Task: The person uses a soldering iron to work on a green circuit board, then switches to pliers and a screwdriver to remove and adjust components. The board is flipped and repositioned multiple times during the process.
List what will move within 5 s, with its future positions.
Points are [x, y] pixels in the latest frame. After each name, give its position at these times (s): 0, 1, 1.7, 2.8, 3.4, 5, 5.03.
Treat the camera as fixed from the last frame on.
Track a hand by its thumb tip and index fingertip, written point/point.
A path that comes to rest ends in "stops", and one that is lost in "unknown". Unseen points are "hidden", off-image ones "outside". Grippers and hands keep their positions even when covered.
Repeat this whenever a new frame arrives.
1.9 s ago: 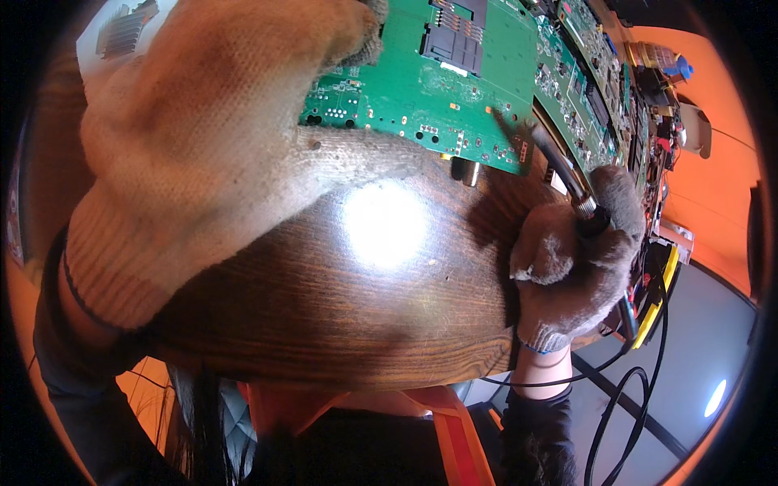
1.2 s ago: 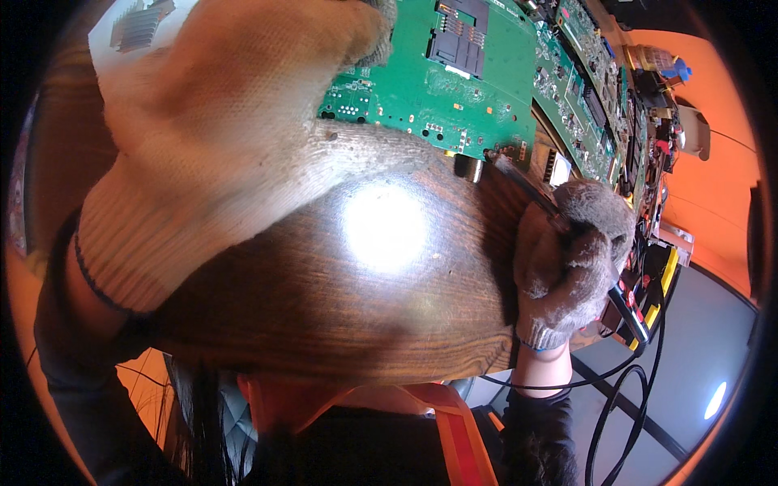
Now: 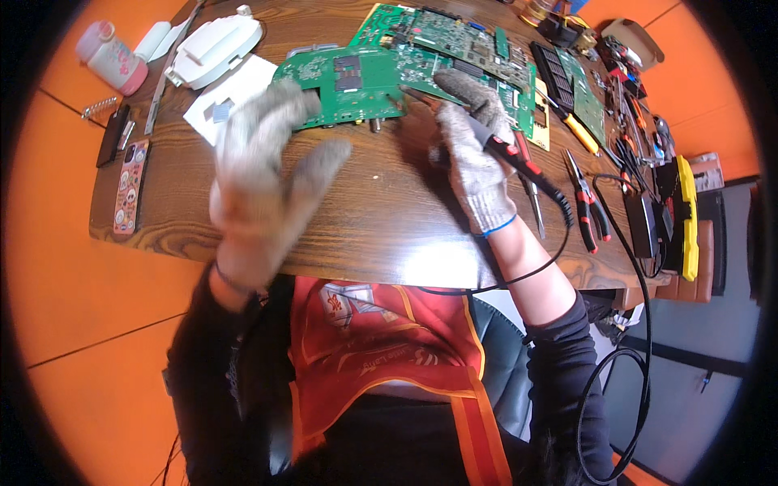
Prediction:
black and red soldering iron: [481, 134] [495, 130] [481, 116] [476, 123] [492, 112] stops
left hand: [348, 145]/[318, 99] [324, 137]/[295, 112] [324, 143]/[310, 100] [330, 116]/[313, 90] stops
right hand: [439, 109]/[445, 82] [458, 103]/[444, 90] [447, 98]/[430, 97] [438, 109]/[430, 93] [468, 98]/[462, 84] [463, 99]/[455, 86] [459, 100]/[454, 87]

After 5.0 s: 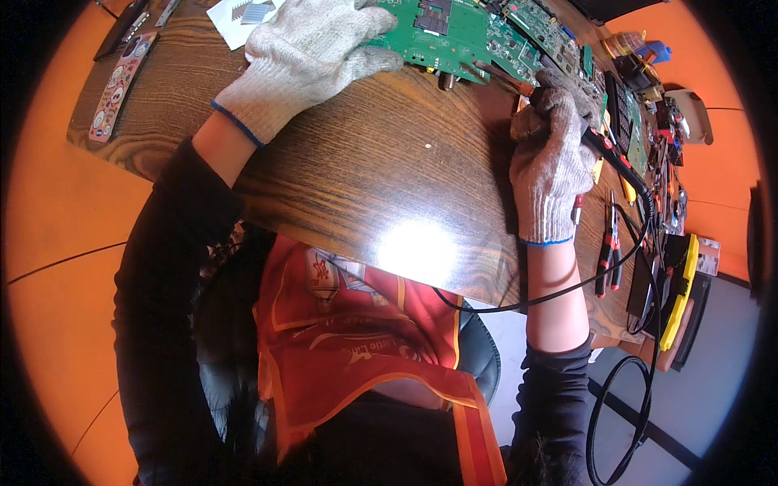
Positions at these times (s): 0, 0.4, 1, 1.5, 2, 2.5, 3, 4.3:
black and red soldering iron: [574, 125] [562, 120] [557, 120] [557, 120] [555, 119] [575, 128] [558, 125] [566, 117]
left hand: [395, 52]/[391, 18] [390, 52]/[390, 18] [390, 53]/[390, 21] [385, 54]/[393, 17] [388, 53]/[389, 19] [400, 41]/outside [387, 58]/[381, 16] [401, 50]/[389, 21]
right hand: [542, 98]/[539, 82] [537, 90]/[540, 77] [534, 95]/[531, 80] [524, 93]/[530, 85] [532, 90]/[528, 79] [555, 99]/[551, 88] [530, 93]/[527, 84] [537, 85]/[526, 77]

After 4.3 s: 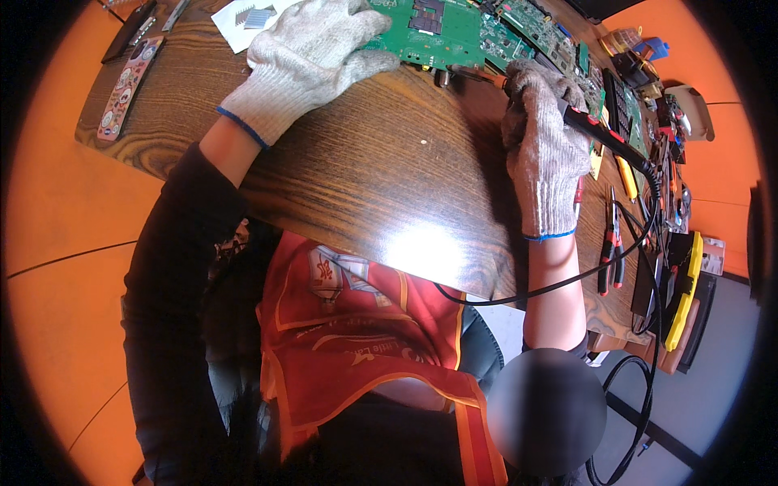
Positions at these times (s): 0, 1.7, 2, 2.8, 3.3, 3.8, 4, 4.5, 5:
green circuit board with card slot: [416, 29] [416, 31] [416, 32] [398, 15] [396, 14] [399, 17] [399, 15] [408, 13] [422, 15]
black and red soldering iron: [560, 112] [559, 120] [558, 116] [565, 130] [556, 127] [554, 125] [552, 123] [576, 147] [567, 143]
left hand: [396, 51]/[384, 23] [391, 54]/[382, 22] [394, 51]/[386, 21] [388, 70]/[377, 26] [376, 72]/[367, 33] [378, 73]/[369, 32] [377, 73]/[371, 32] [387, 73]/[376, 34] [397, 72]/[379, 34]
right hand: [530, 81]/[520, 73] [532, 85]/[525, 79] [528, 83]/[517, 78] [548, 92]/[541, 81] [527, 95]/[531, 87] [519, 93]/[519, 83] [517, 91]/[515, 82] [558, 110]/[558, 97] [538, 112]/[550, 99]

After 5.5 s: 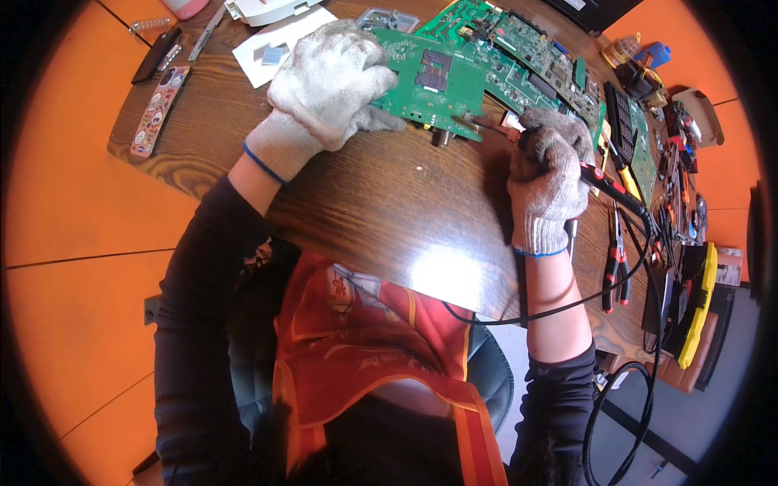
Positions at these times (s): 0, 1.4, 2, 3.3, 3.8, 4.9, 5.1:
black and red soldering iron: [564, 163] [556, 159] [555, 152] stops

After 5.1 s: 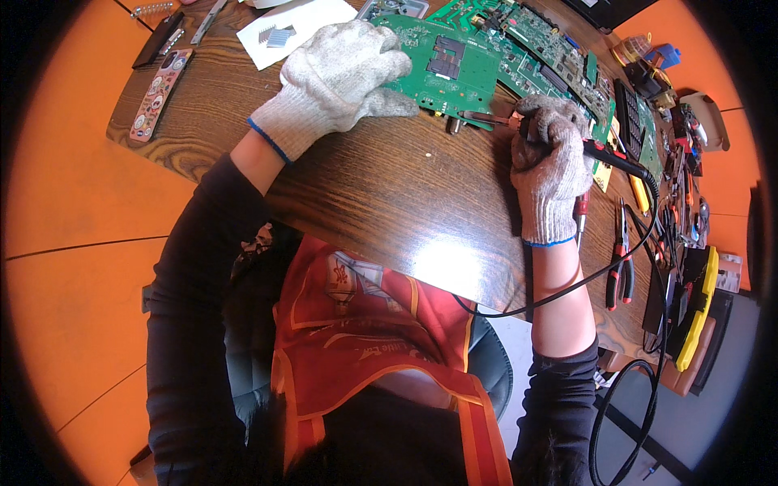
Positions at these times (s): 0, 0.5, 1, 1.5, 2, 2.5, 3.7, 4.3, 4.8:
right hand: [549, 119]/[545, 116] [547, 122]/[546, 119] [549, 124]/[542, 108] [542, 126]/[536, 111] [552, 122]/[543, 106] [550, 121]/[544, 109] [553, 107]/[545, 106] [539, 95]/[525, 103] [558, 99]/[533, 102]

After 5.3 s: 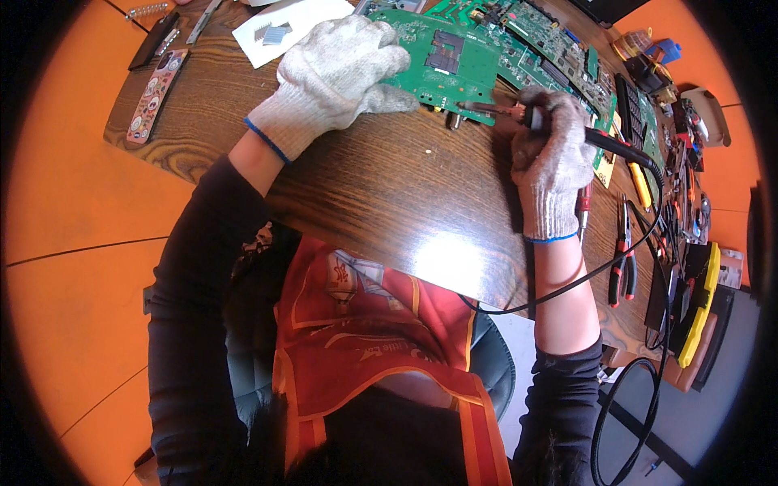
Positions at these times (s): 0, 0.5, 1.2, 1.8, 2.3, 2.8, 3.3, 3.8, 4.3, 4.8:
black and red soldering iron: [566, 129] [568, 131] [566, 135] [568, 133] [578, 137] [565, 138] [566, 140] [572, 141] [567, 146] [567, 154]
right hand: [555, 96]/[535, 96] [561, 98]/[535, 100] [554, 101]/[538, 99] [554, 100]/[542, 98] [557, 103]/[553, 101] [548, 101]/[533, 100] [546, 107]/[534, 104] [557, 107]/[544, 103] [546, 113]/[535, 108] [545, 117]/[539, 114]

